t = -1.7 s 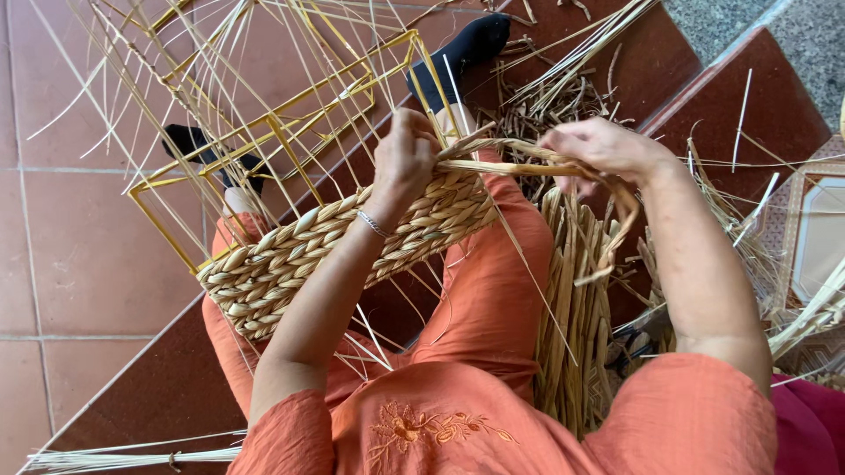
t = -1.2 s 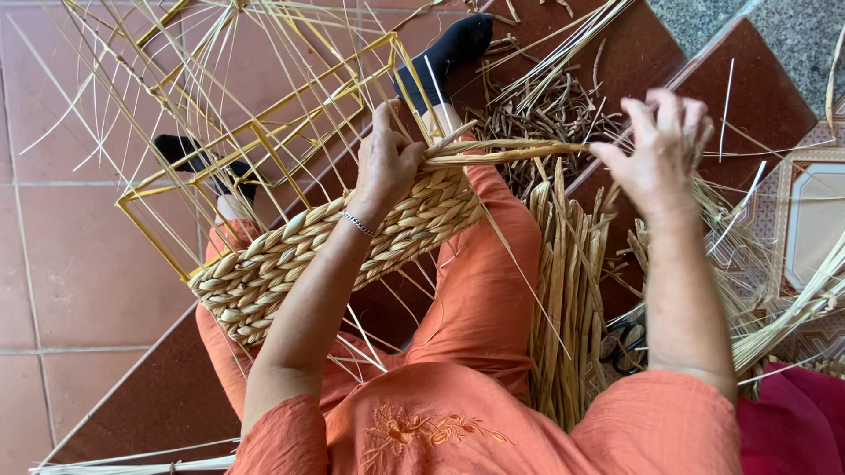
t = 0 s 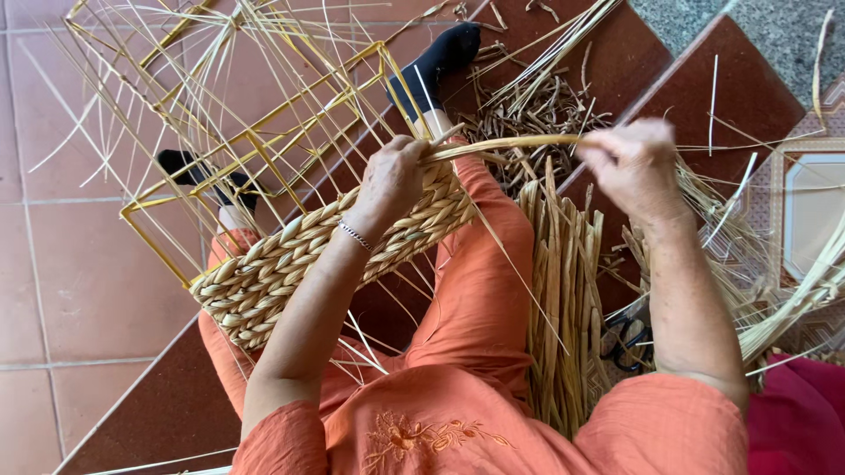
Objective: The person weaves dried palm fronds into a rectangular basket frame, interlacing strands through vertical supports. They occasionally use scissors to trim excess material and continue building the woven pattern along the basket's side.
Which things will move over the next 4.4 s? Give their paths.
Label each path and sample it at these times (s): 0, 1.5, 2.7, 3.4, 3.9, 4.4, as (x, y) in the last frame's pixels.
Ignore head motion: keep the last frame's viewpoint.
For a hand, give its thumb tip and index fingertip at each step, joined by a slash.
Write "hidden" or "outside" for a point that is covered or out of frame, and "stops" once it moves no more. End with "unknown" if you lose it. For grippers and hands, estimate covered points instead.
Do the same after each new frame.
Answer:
dried palm strand: (528, 140) (372, 110) (470, 138) (489, 121) (522, 68) (276, 121)
left hand: (429, 159)/(425, 151) (357, 219)/(360, 207) (367, 260)/(369, 249) (368, 264)/(371, 252) (385, 257)/(386, 248) (407, 120)/(415, 124)
right hand: (584, 139)/(581, 148) (463, 140)/(474, 138) (460, 123)/(460, 140) (518, 94)/(518, 101) (542, 39)/(543, 38) (424, 132)/(423, 136)

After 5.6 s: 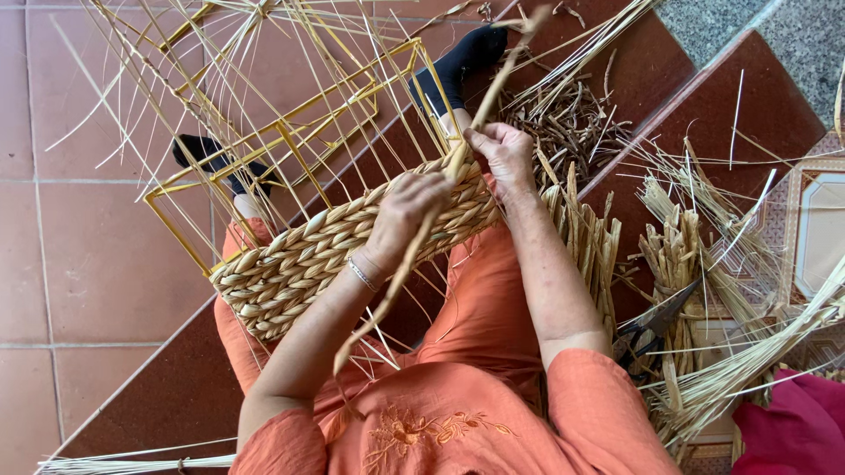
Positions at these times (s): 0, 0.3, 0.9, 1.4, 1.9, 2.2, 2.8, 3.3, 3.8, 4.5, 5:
partly woven basket on yellow wire frame: (337, 211) (332, 212) (336, 211) (336, 209) (350, 197) (359, 194) (358, 201) (343, 220) (343, 220) (343, 220) (329, 218)
dried palm strand: (403, 270) (395, 271) (383, 274) (393, 296) (408, 279) (355, 243) (355, 243) (355, 243) (355, 243) (355, 243) (367, 240)
long dried palm strand: hidden hidden hidden hidden hidden hidden (579, 202) (571, 220) (507, 246) (83, 366) (243, 235)
left hand: (451, 201)/(454, 180) (443, 165)/(448, 147) (436, 166)/(434, 155) (459, 160)/(452, 156) (432, 207)/(424, 210) (337, 220)/(330, 226) (362, 255)/(361, 258) (490, 279)/(497, 258) (446, 225)/(463, 223) (56, 270)/(72, 258) (333, 169)/(328, 172)
right hand: (470, 133)/(474, 131) (464, 135)/(465, 141) (468, 141)/(455, 143) (466, 147)/(463, 150) (468, 139)/(461, 153) (561, 136)/(563, 142) (582, 174)/(578, 176) (572, 198)/(563, 192) (559, 250)/(563, 235) (608, 235)/(648, 199) (444, 155)/(443, 150)

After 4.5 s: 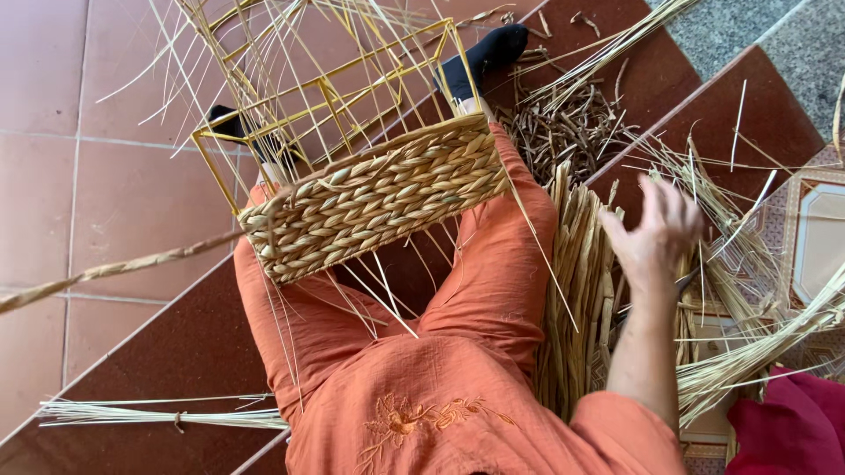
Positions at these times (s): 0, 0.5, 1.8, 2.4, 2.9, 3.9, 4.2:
partly woven basket on yellow wire frame: (363, 169) (346, 170) (340, 153) (338, 157) (335, 151) stops
dried palm strand: (357, 178) (381, 194) (316, 221) (292, 255) (294, 216) (289, 157) (289, 172)
long dried palm strand: (106, 270) (260, 182) (327, 91) (388, 148) (367, 159) (334, 139) (323, 159)
left hand: (91, 173)/(107, 163) (352, 127)/(347, 129) (415, 108)/(420, 118) (388, 156)/(389, 149) (367, 161)/(369, 165) (386, 139)/(404, 145) (415, 160)/(396, 112)
right hand: (606, 219)/(644, 183) (455, 129)/(455, 122) (450, 106)/(449, 102) (444, 103)/(446, 101) (439, 123)/(426, 114) (432, 115)/(424, 108) (429, 123)/(423, 120)

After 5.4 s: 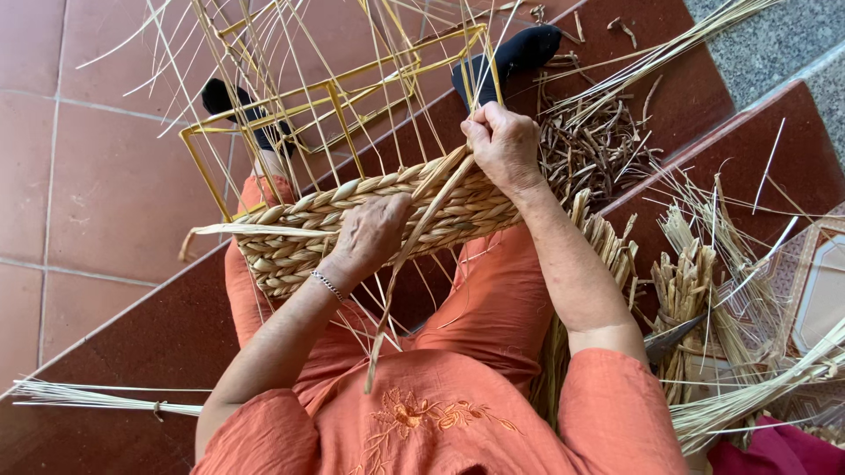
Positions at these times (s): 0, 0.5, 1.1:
dried palm strand: (310, 232) (297, 224) (310, 252)
long dried palm strand: (403, 257) (389, 149) (347, 141)
left hand: (404, 205)/(401, 201) (403, 152)/(404, 138) (443, 162)/(445, 158)
right hand: (465, 121)/(471, 127) (453, 147)/(447, 134) (452, 139)/(451, 138)

